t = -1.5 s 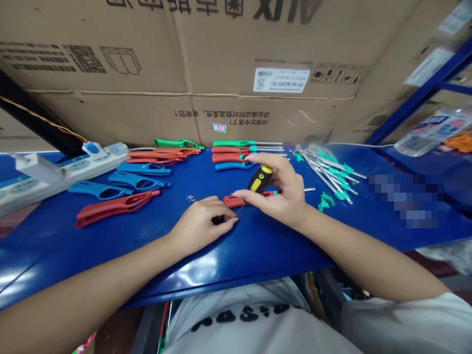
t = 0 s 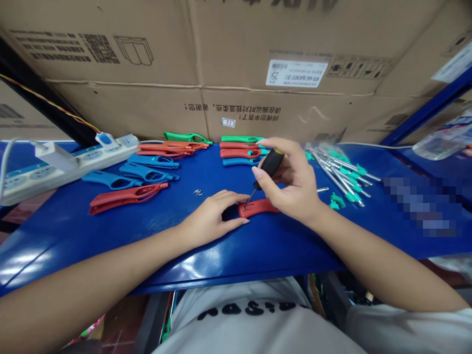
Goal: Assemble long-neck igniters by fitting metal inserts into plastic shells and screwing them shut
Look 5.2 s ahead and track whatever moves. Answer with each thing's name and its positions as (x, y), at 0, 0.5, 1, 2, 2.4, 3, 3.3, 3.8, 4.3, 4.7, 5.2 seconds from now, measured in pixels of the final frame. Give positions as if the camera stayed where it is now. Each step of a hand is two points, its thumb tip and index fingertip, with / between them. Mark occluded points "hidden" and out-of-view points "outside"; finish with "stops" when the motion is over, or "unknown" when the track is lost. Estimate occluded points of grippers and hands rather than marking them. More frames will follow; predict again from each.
black and yellow screwdriver: (265, 171) (264, 174) (255, 179) (266, 180) (265, 180) (255, 178) (259, 181) (256, 182) (255, 179) (257, 184) (260, 176)
left hand: (249, 221)/(253, 200) (246, 220)/(254, 202) (246, 220)/(253, 210) stops
right hand: (255, 174)/(258, 145) (252, 179)/(253, 151) (254, 191)/(243, 147) (252, 183)/(250, 155) (260, 179)/(252, 155) (266, 173)/(244, 154) (262, 184)/(246, 161) (263, 185)/(242, 160) (265, 176)/(243, 156) (267, 181)/(242, 164) (258, 181)/(246, 162)

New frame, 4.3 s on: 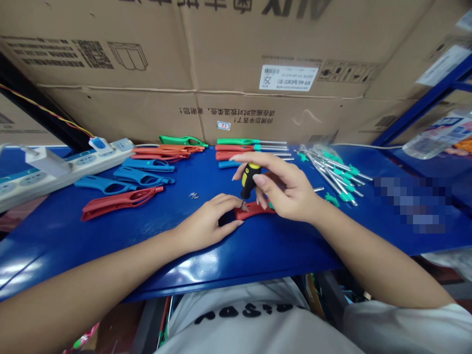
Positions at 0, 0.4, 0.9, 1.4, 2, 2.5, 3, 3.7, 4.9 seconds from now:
black and yellow screwdriver: (248, 182) (250, 186) (253, 179) (258, 180) (251, 179) (250, 180) (248, 184) (253, 194) (256, 190)
right hand: (257, 178)/(235, 160) (259, 184)/(235, 168) (250, 184)/(239, 165) (246, 188)/(242, 168) (260, 175)/(235, 157) (257, 177)/(233, 157) (253, 182)/(234, 169) (254, 192)/(241, 175) (246, 188)/(244, 180)

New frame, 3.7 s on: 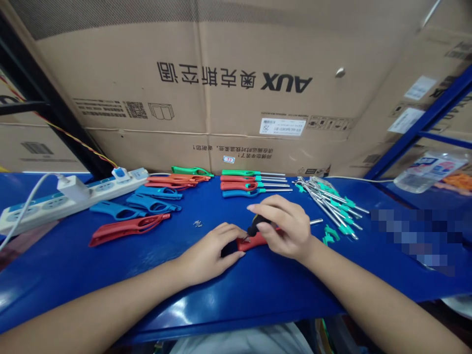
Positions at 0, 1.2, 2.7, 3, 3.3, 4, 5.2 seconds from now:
right hand: (256, 223)/(246, 208) (250, 219)/(248, 211) (260, 213)/(238, 204) (250, 224)/(241, 215) (260, 212)/(240, 201) (255, 215)/(245, 210) (260, 211)/(240, 205)

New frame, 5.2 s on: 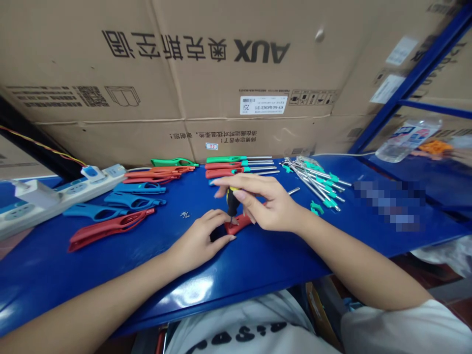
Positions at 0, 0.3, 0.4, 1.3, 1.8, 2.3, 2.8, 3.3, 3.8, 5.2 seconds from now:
black and yellow screwdriver: (232, 202) (236, 204) (232, 194) (240, 195) (236, 197) (282, 159) (292, 160) hidden hidden hidden
red long-neck igniter: (246, 220) (244, 220) (245, 219) (244, 220) (240, 223) (249, 213) (253, 210) (231, 169) (233, 150) (234, 156)
left hand: (235, 235)/(237, 225) (235, 235)/(236, 226) (234, 235)/(236, 226) (235, 236)/(238, 223) (235, 236)/(237, 226) (224, 233)/(235, 219) (230, 221)/(240, 210) (209, 174)/(215, 172) (215, 152)/(221, 150) (221, 156)/(221, 156)
right hand: (238, 194)/(216, 190) (232, 196)/(221, 190) (235, 192)/(214, 185) (228, 202)/(226, 192) (227, 204)/(218, 189) (259, 165)/(264, 163) (287, 156)/(284, 159) (287, 173)/(279, 172) (285, 177)/(278, 174) (282, 178)/(277, 174)

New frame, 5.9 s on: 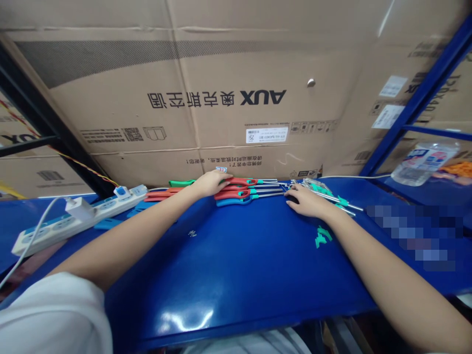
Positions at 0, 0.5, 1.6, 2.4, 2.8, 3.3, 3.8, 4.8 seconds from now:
orange plastic shell half: hidden hidden (167, 196) (206, 199) (258, 226) (242, 230) (244, 232) (248, 226)
orange plastic shell half: hidden hidden hidden (206, 202) (259, 228) (243, 233) (246, 237) (230, 232)
left hand: (229, 182)/(233, 179) (220, 183)/(225, 178) (184, 198)/(184, 194) (213, 189)/(210, 194) (257, 230)/(253, 228) (235, 235)/(238, 226) (232, 238)/(244, 228) (233, 238)/(236, 214)
right hand: (287, 201)/(283, 197) (288, 201)/(284, 196) (284, 197)/(282, 196) (273, 200)/(268, 196) (261, 232)/(264, 229) (259, 239)/(266, 231) (262, 241)/(266, 235) (263, 218)/(268, 222)

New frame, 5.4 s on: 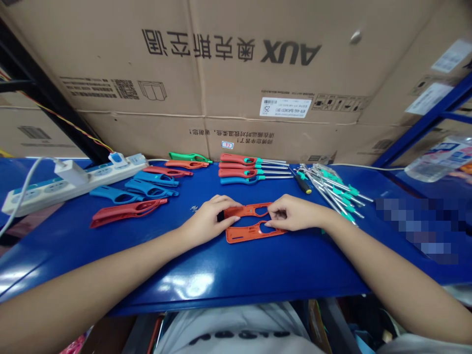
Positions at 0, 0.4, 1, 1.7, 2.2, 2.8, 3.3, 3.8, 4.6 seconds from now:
orange plastic shell half: (252, 232) (253, 232) (253, 224) (254, 222) (254, 223) (255, 222) (254, 221) stops
left hand: (239, 217)/(244, 208) (245, 235)/(253, 216) (242, 229)/(248, 220) (241, 227)/(247, 220) (241, 228)/(246, 221) (241, 228)/(246, 220) (240, 227)/(246, 221) (240, 226)/(245, 222) (237, 226)/(241, 222)
right hand: (267, 226)/(283, 224) (268, 225)/(269, 217) (264, 218)/(262, 217) (265, 211)/(263, 212) (324, 177)/(325, 178) (327, 192)/(325, 188) (325, 190)/(325, 186) (325, 181)/(325, 178) (323, 162)/(321, 160)

